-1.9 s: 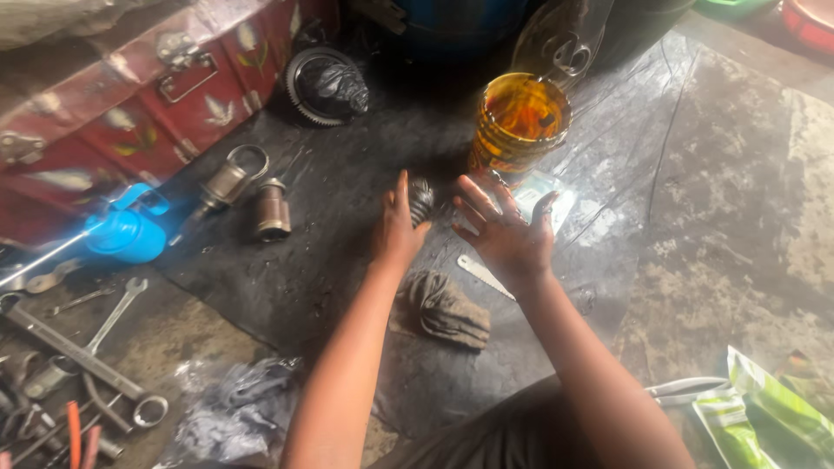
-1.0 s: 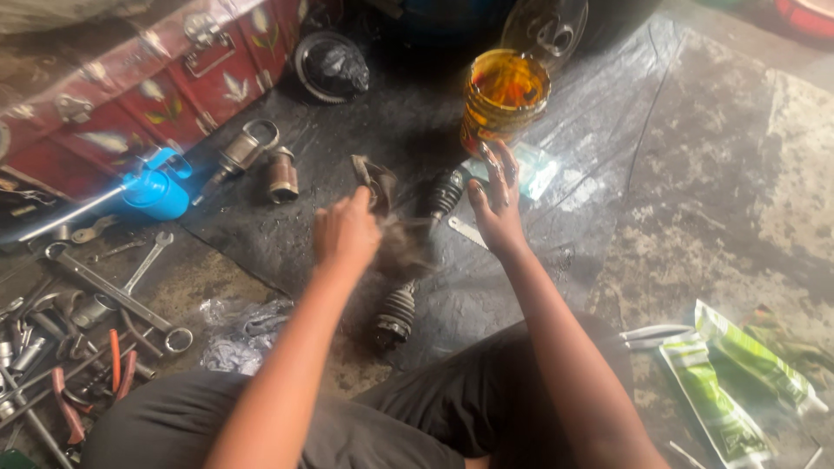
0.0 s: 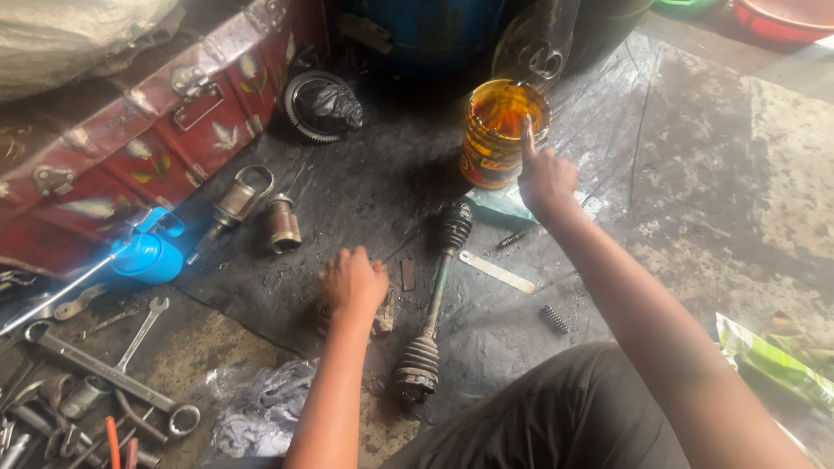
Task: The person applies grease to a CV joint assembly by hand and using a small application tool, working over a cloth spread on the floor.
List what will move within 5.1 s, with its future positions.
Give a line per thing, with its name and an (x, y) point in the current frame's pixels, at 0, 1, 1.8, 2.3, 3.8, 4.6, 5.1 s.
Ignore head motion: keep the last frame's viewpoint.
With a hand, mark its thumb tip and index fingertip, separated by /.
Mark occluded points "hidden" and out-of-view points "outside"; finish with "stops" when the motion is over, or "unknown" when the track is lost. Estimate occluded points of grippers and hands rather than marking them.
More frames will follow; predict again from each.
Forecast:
dirty grey-brown rag: (349, 310) (421, 301) (415, 241) (439, 251) (428, 259) (401, 266) (284, 223)
left hand: (378, 264)/(361, 254) (390, 260)/(399, 252) (414, 244)/(404, 217) (450, 276)/(426, 236) (440, 264)/(422, 249) (405, 259)/(406, 260) (299, 212)/(305, 211)
right hand: (534, 174)/(527, 122) (517, 235)/(465, 219) (491, 215)/(433, 219) (469, 242)/(434, 215) (412, 287)/(404, 244) (394, 317)/(393, 258) outside

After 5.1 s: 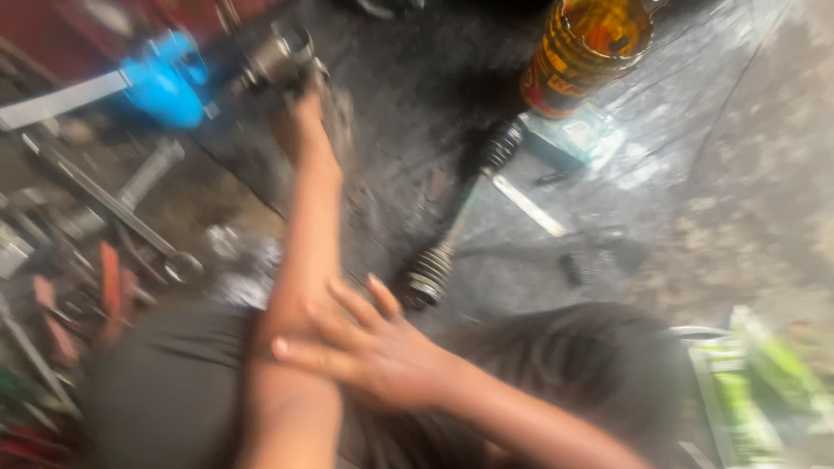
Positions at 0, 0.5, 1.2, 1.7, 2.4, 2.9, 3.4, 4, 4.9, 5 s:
dirty grey-brown rag: (326, 104) (443, 143) (436, 159) (440, 141) (515, 187) (451, 183) (450, 186) (428, 143) (341, 85) (382, 120)
left hand: (343, 95)/(349, 97) (426, 141)/(431, 136) (449, 159)/(451, 165) (454, 143)/(445, 120) (537, 191)/(516, 159) (472, 185)/(470, 186) (462, 180)/(468, 183) (418, 100)/(424, 127) (361, 77)/(348, 73) (376, 83)/(385, 105)
right hand: (355, 374)/(301, 354) (445, 210)/(496, 105) (444, 237)/(446, 189) (461, 225)/(472, 225) (561, 152)/(513, 136) (466, 207)/(509, 144) (467, 192)/(484, 126) (565, 140)/(491, 104) (514, 177)/(448, 138) (532, 152)/(480, 123)

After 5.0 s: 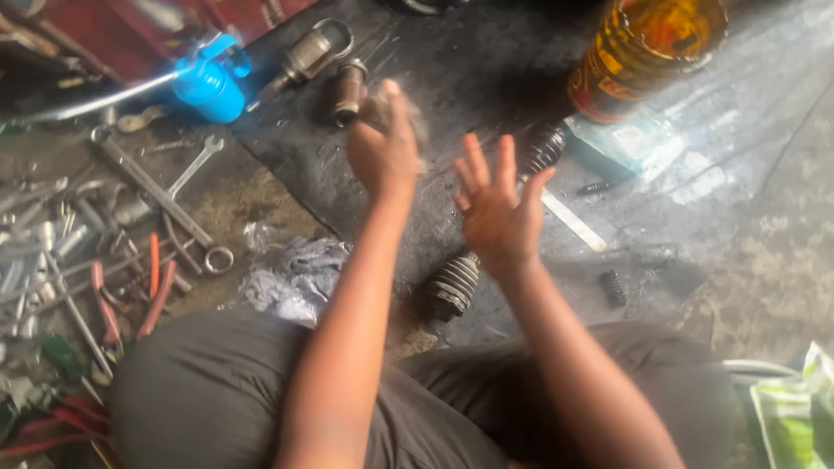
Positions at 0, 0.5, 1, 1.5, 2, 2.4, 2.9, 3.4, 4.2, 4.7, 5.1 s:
dirty grey-brown rag: (397, 124) (420, 167) (419, 147) (327, 114) (479, 114) (441, 67) (543, 219) (554, 107) (550, 183) (504, 74) (434, 192)
left hand: (393, 85)/(402, 107) (441, 162)/(421, 163) (431, 163)/(431, 161) (327, 103)/(323, 106) (484, 140)/(425, 116) (440, 115)/(425, 100) (552, 242)/(551, 235) (520, 182)/(537, 148) (545, 236)/(546, 226) (472, 146)/(474, 128) (424, 234)/(413, 208)
right hand: (558, 167)/(502, 131) (497, 189)/(459, 157) (474, 196)/(449, 156) (538, 196)/(476, 152) (578, 170)/(493, 142) (610, 160)/(536, 125) (644, 156)/(574, 104) (609, 148)/(550, 110) (646, 141)/(572, 86) (638, 138)/(551, 93) (662, 173)/(609, 133)

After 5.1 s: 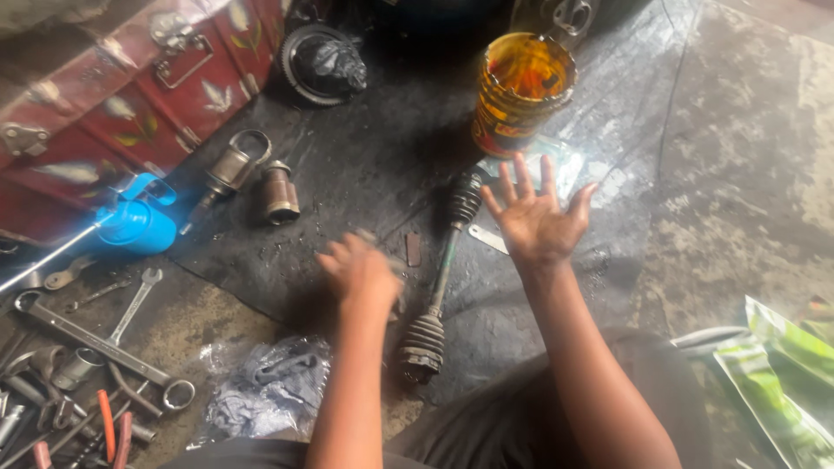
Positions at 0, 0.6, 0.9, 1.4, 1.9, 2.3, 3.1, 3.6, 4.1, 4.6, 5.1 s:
CV axle shaft with ribbed boots: (443, 271) (453, 249) (444, 187) (414, 240) (470, 217) (487, 198) (458, 185) (438, 170) (416, 230) (422, 218) (388, 222)
dirty grey-brown rag: (378, 267) (346, 267) stops
left hand: (393, 285)/(377, 260) (458, 241)/(452, 253) (451, 190)/(435, 204) (411, 189)/(423, 203) (441, 200)/(439, 218) (505, 243)/(479, 145) (453, 197)/(463, 167) (383, 180)/(372, 135) (451, 215)/(447, 188) (460, 215)/(446, 166) (409, 214)/(441, 169)
right hand: (596, 188)/(542, 158) (538, 174)/(526, 165) (528, 178)/(513, 178) (456, 306)/(488, 160) (456, 256)/(466, 159) (492, 232)/(498, 129) (444, 253)/(450, 187) (423, 234)/(450, 175) (513, 190)/(505, 168) (500, 203)/(486, 176) (489, 238)/(460, 206)

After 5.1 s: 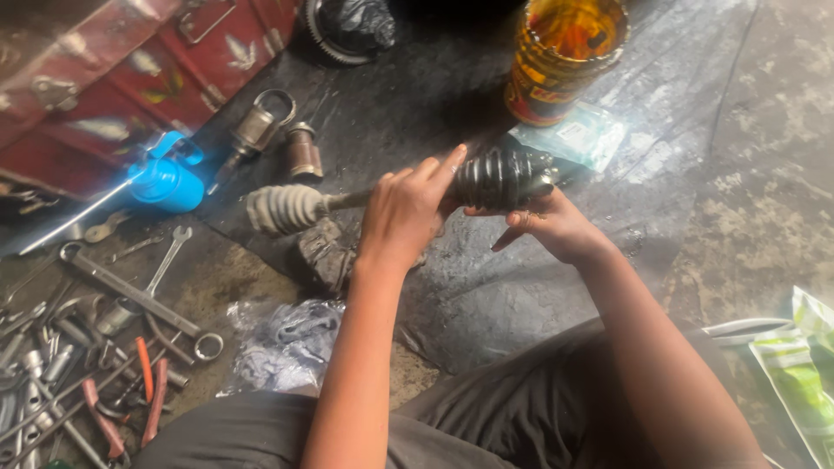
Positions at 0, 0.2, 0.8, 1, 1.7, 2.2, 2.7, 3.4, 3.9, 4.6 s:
CV axle shaft with ribbed boots: (388, 197) (392, 200) (389, 204) (386, 212) (397, 218) (396, 219) (391, 218) (395, 217) (392, 216) (397, 222)
left hand: (427, 190)/(462, 143) (417, 201)/(448, 155) (451, 233)/(442, 142) (455, 228)/(463, 153) (470, 220)/(453, 152) (457, 197)/(445, 155) (455, 198)/(445, 163) (463, 196)/(444, 158) (461, 191)/(440, 156) (464, 206)/(452, 168)
right hand: (509, 218)/(482, 184) (484, 217)/(460, 196) (471, 235)/(454, 219) (475, 241)/(453, 226) (481, 222)/(457, 209) (486, 233)/(468, 187) (533, 235)/(504, 210) (513, 200)/(500, 159) (522, 204)/(510, 179) (599, 121)/(511, 121)

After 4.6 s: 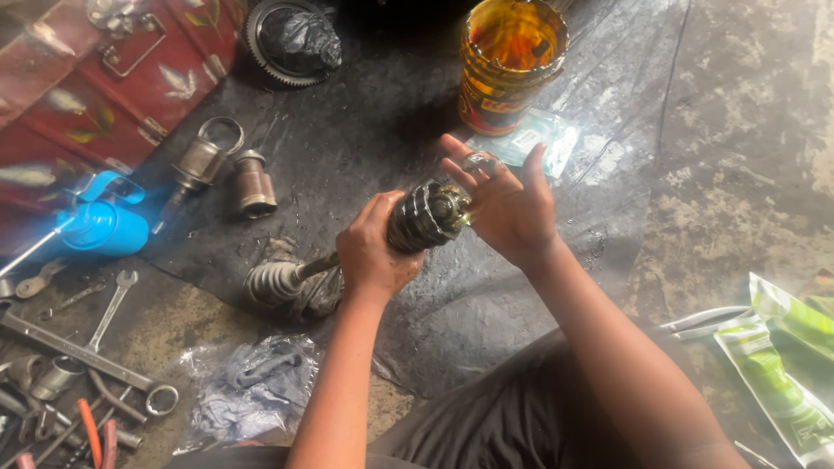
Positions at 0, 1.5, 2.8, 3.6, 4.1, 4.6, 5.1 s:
left hand: (420, 232)/(405, 195) (420, 241)/(414, 203) (422, 243)/(419, 206) (426, 258)/(430, 215) (420, 245)/(414, 208) (414, 249)/(414, 202) (405, 228)/(374, 184)
right hand: (544, 141)/(460, 145) (505, 134)/(531, 55) (493, 109)/(534, 65) (526, 102)/(502, 57) (619, 141)/(574, 85) (625, 139)/(519, 91) (545, 147)/(474, 128)

